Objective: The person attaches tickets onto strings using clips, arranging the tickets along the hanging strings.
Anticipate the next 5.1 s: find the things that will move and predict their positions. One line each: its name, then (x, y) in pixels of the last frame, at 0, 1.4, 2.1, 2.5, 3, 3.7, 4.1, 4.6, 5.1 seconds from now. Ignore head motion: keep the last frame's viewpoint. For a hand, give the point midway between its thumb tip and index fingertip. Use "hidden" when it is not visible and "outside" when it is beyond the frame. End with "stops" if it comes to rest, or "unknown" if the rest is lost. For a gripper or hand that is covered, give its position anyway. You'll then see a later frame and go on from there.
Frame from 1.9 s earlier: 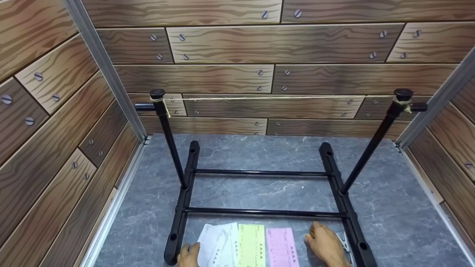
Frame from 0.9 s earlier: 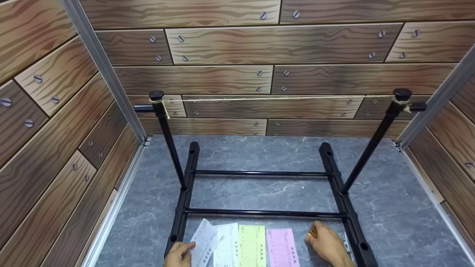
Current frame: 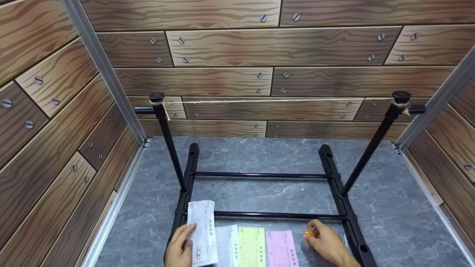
white ticket with curled corner: (203, 233) (203, 193) (203, 168) (200, 157) (199, 147) (197, 141) (197, 139) stops
orange clip: (310, 234) (305, 212) (307, 209) (309, 207) (313, 202) (317, 175) (300, 158) (271, 143) (246, 118)
left hand: (202, 233) (202, 195) (203, 172) (201, 161) (198, 152) (197, 145) stops
right hand: (310, 232) (307, 211) (311, 208) (312, 206) (315, 202) (319, 177) (301, 163) (274, 148) (250, 125)

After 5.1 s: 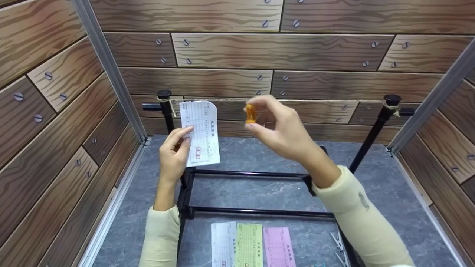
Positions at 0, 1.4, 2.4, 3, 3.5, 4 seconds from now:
orange clip: (250, 114) (195, 93) (192, 93) stops
left hand: (200, 138) (198, 135) (198, 132) (198, 136) (198, 154) (201, 173)
right hand: (253, 122) (205, 94) (198, 100) (203, 88) (235, 84) (265, 108)

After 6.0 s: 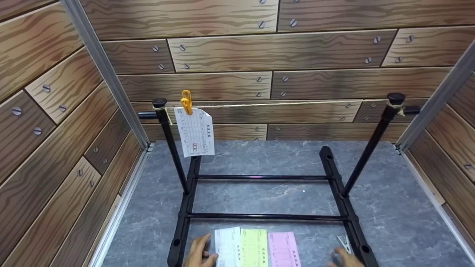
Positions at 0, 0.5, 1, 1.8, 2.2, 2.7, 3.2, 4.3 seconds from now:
white rectangular ticket: (228, 248) (228, 248) (227, 247) (218, 245) (218, 246) (213, 244) (210, 242) (219, 232)
blue clip: hidden hidden hidden (319, 242) (317, 239) (319, 240) (320, 240) (336, 215)
left hand: (222, 245) (227, 246) (226, 247) (220, 251) (215, 246) (215, 247) (215, 245) (225, 229)

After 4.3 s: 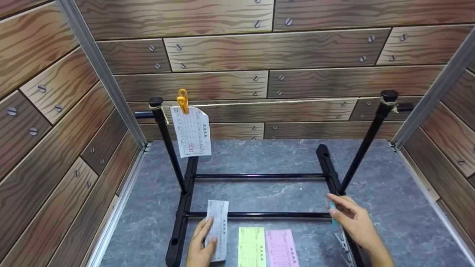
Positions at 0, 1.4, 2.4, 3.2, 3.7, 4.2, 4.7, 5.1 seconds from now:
white rectangular ticket: (217, 231) (238, 183) (239, 153) (237, 136) stops
blue clip: (332, 211) (321, 172) (311, 154) (303, 147) (294, 141) (278, 118) (244, 101) (232, 100)
left hand: (223, 228) (237, 184) (238, 156) (238, 140) (235, 140) stops
right hand: (333, 203) (326, 172) (318, 154) (307, 149) (298, 143) (283, 118) (255, 100) (244, 97)

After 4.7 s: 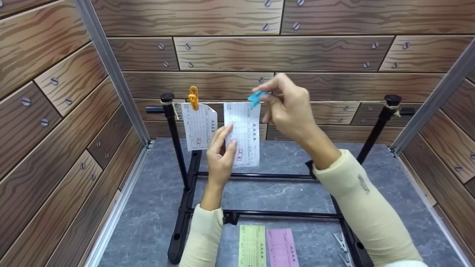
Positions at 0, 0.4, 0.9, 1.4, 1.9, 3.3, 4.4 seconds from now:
blue clip: (256, 99) (244, 98) (247, 100) (245, 101) (244, 100) stops
left hand: (241, 136) (240, 135) (241, 135) (241, 133) (241, 134) (243, 158) (241, 200)
right hand: (265, 99) (253, 96) (252, 98) (248, 100) (243, 98) (295, 109) (324, 169)

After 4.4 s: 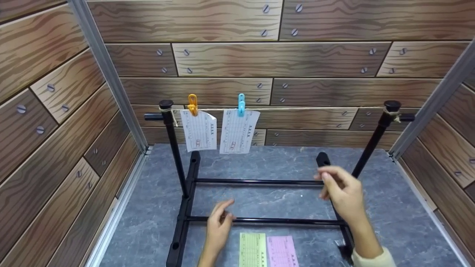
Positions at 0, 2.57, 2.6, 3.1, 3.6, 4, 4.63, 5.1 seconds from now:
green ticket: (252, 251) hidden hidden hidden hidden (244, 243) (252, 219) (264, 195)
gray clip: hidden (309, 220) (309, 219) (307, 214) (306, 211) (307, 209) (311, 207) (313, 199)
right hand: (325, 175) (310, 220) (310, 219) (308, 214) (309, 208) (310, 205) (313, 202) (315, 200)

